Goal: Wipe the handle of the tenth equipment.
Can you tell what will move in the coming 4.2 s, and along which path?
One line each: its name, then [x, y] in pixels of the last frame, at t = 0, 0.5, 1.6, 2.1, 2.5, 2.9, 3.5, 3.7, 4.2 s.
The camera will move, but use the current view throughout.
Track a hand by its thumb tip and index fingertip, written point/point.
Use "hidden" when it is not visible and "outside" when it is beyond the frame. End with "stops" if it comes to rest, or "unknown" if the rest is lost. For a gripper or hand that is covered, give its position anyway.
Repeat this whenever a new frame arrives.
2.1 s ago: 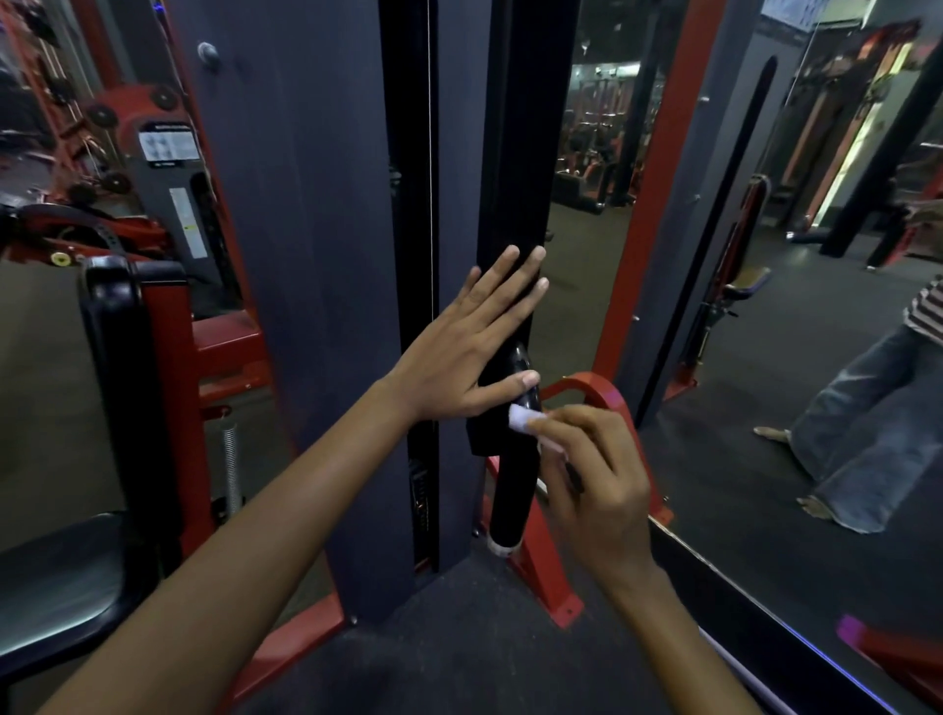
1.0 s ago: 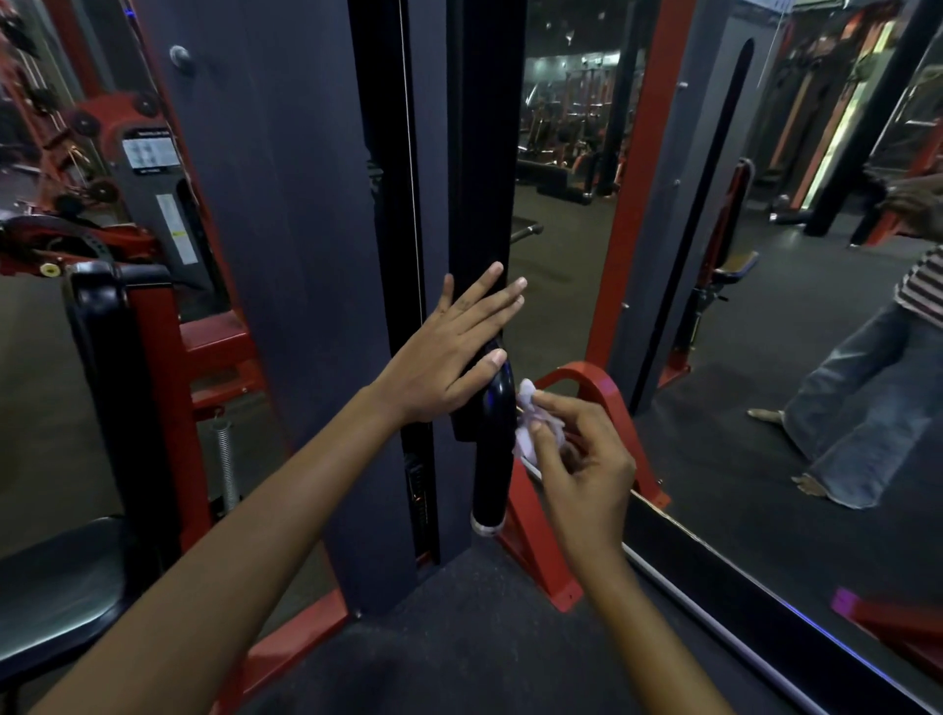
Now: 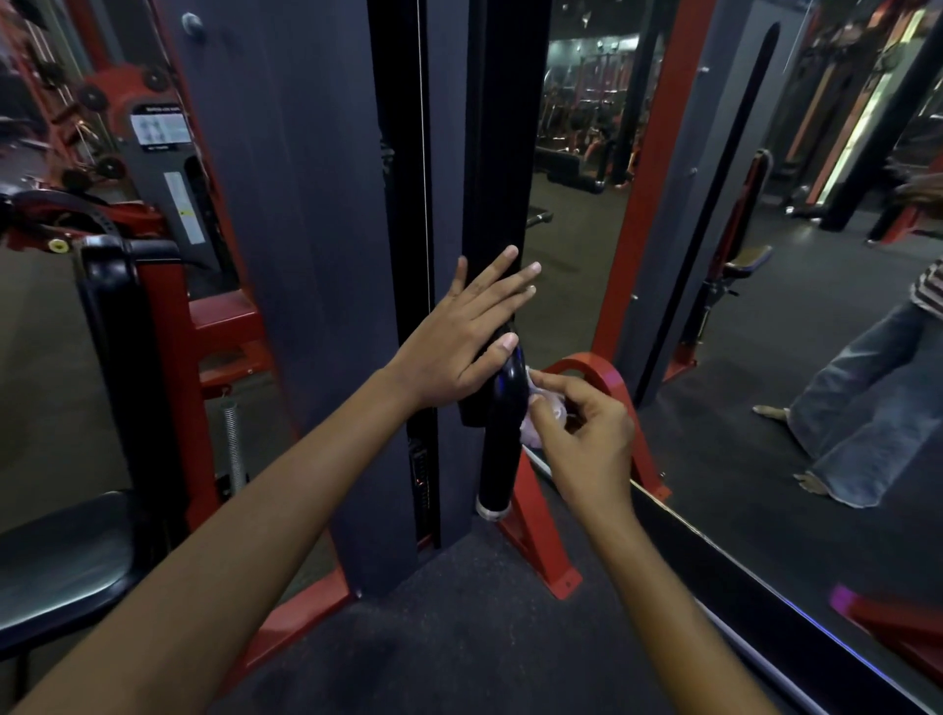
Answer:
white wet wipe: [541, 414] [528, 506] hidden [496, 390] [513, 438] [527, 480] [539, 397] stops
left hand: [516, 327]/[528, 282] [519, 330]/[529, 289] [514, 325]/[533, 321] [516, 325]/[543, 309] [512, 326]/[540, 309] [507, 328]/[538, 298] [508, 329]/[533, 294] stops
right hand: [539, 397]/[528, 375] [532, 491]/[519, 475] [494, 491]/[502, 473] [498, 421]/[505, 398] [488, 513]/[495, 499] [541, 490]/[530, 468] [515, 394]/[487, 376] [526, 405]/[496, 385] [519, 390]/[499, 383]

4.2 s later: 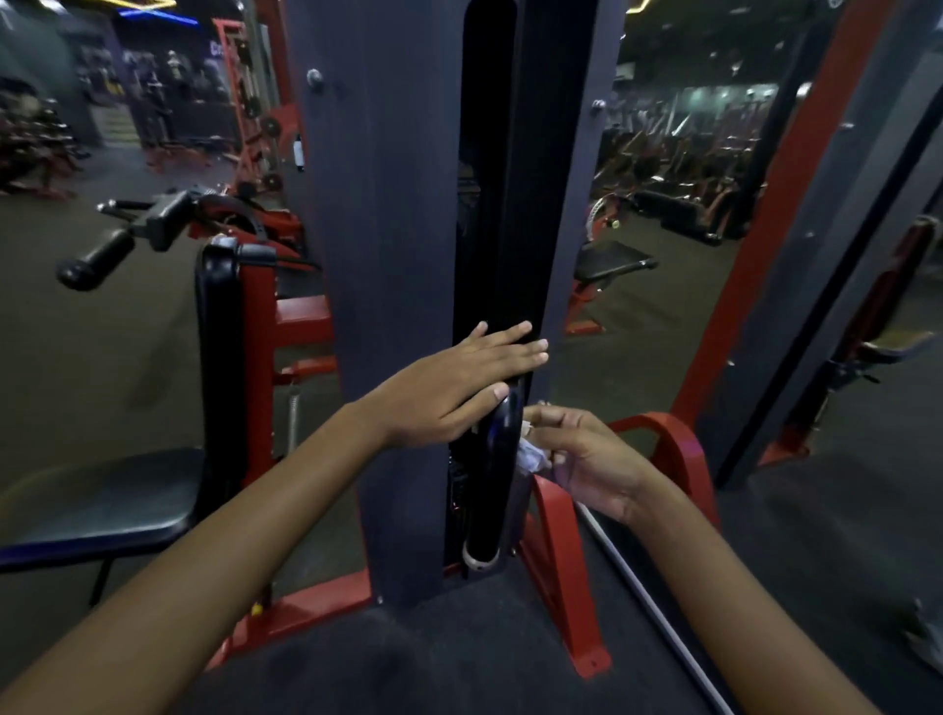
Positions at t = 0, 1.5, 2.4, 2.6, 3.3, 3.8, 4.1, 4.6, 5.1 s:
white wet wipe: [530, 454] [507, 526] [515, 419] [529, 442] [535, 386] [516, 381] [505, 379] [487, 374] [490, 363]
left hand: [505, 380]/[538, 347] [515, 421]/[493, 368] [518, 420]/[499, 367] [517, 419]/[500, 366] [538, 367]/[531, 311] [532, 374]/[529, 314] [531, 354]/[532, 293] [516, 352]/[524, 292] [519, 352]/[525, 292]
right hand: [513, 440]/[496, 428] [503, 514]/[480, 504] [506, 418]/[508, 407] [525, 434]/[515, 424] [536, 391]/[522, 371] [523, 404]/[505, 386] [517, 408]/[499, 388] [504, 390]/[492, 374] [506, 380]/[494, 371]

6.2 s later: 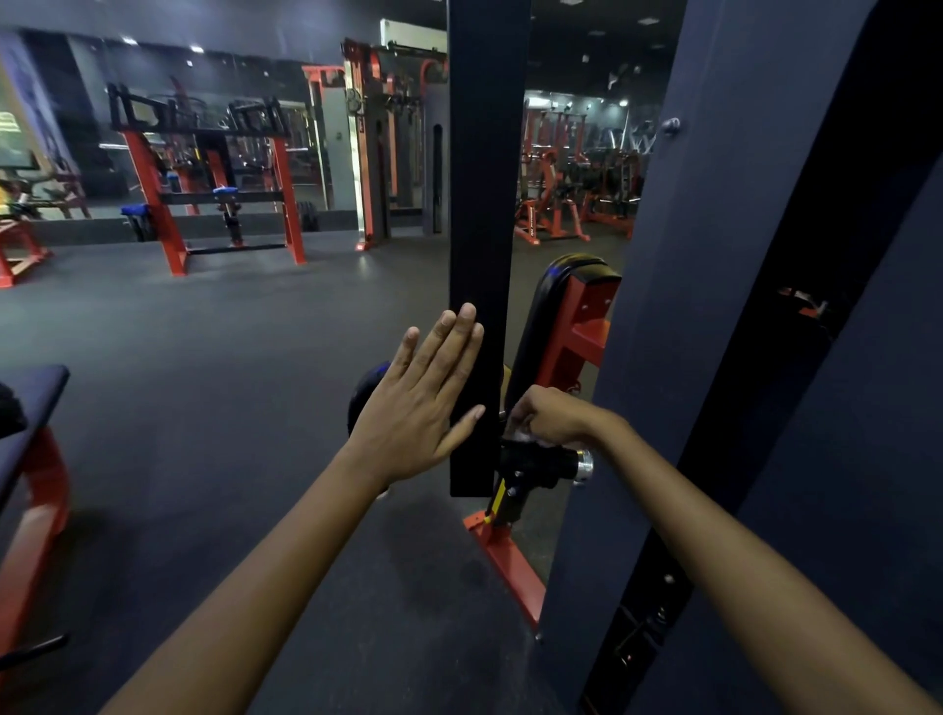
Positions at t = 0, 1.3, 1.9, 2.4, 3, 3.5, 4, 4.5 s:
white wet wipe: [519, 435] [518, 466] [574, 467] [540, 476] [532, 507] [543, 483] [577, 515] [394, 490]
left hand: [481, 400]/[471, 323] [479, 405]/[469, 325] [477, 404]/[470, 326] [478, 405]/[471, 326] [479, 403]/[466, 325] [482, 406]/[471, 328] [477, 415]/[470, 337] [325, 443]/[289, 369]
right hand: [535, 431]/[516, 442] [527, 479]/[517, 451] [576, 485]/[579, 477] [544, 484]/[543, 474] [537, 503]/[538, 491] [538, 497]/[546, 466] [584, 512]/[579, 506] [392, 471]/[394, 478]

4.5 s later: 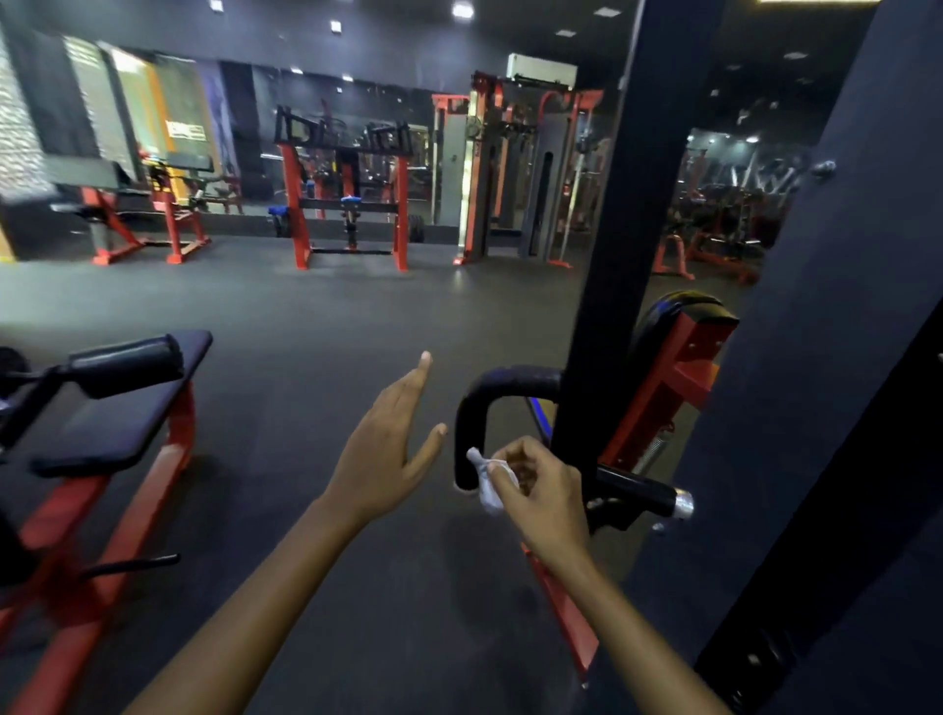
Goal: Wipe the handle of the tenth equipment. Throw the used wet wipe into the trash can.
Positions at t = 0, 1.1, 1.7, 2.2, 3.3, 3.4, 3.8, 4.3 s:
white wet wipe: [491, 482] [339, 413] [352, 375] [412, 329] [509, 255] [517, 256] [555, 245] [586, 235]
left hand: [440, 426]/[420, 356] [272, 428]/[264, 409] [292, 372]/[289, 357] [368, 304]/[365, 296] [479, 245]/[477, 241] [490, 245]/[488, 241] [531, 239]/[528, 236] [565, 231]/[563, 228]
right hand: [491, 465]/[493, 471] [342, 402]/[347, 409] [356, 365]/[359, 372] [417, 315]/[417, 318] [512, 250]/[510, 251] [521, 249]/[520, 250] [560, 239]/[559, 241] [589, 232]/[588, 233]

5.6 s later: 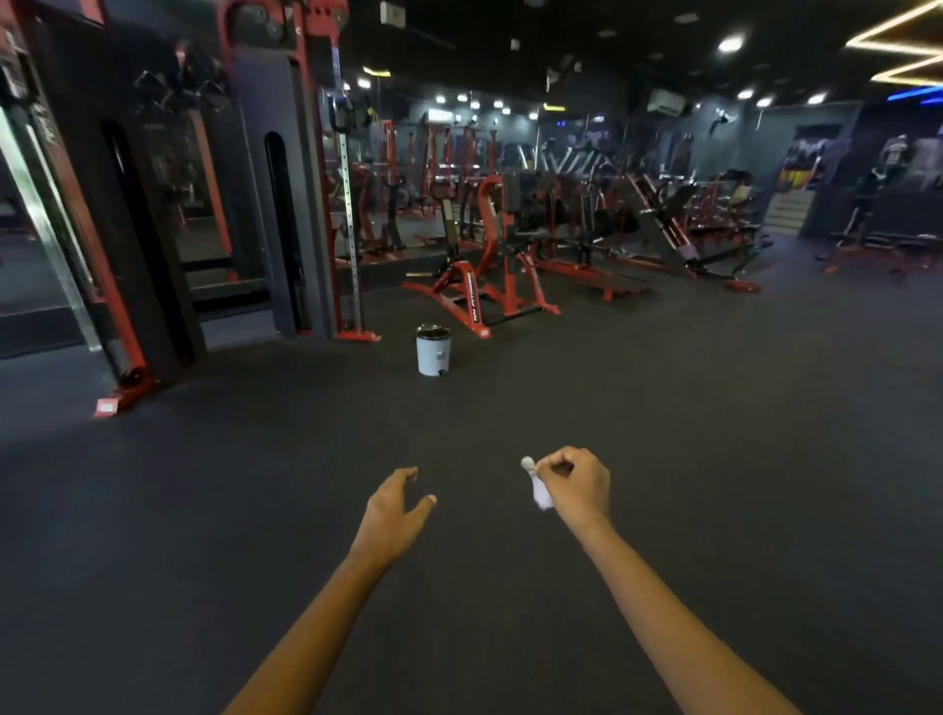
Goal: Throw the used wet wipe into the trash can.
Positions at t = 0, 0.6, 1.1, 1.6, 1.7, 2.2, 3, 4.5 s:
white wet wipe: [538, 485] [487, 340] [467, 315] [468, 300] [469, 291] [454, 278] [438, 268] [436, 270]
left hand: [434, 492]/[416, 463] [434, 347]/[424, 339] [432, 318]/[425, 314] [438, 300]/[433, 299] [441, 294]/[435, 293] [436, 280]/[431, 279] [426, 268]/[422, 268] [424, 269]/[420, 270]
right hand: [541, 463]/[538, 468] [484, 330]/[485, 332] [467, 308]/[468, 310] [466, 294]/[468, 295] [467, 288]/[469, 289] [452, 274]/[454, 275] [437, 266]/[438, 266] [434, 268]/[435, 268]

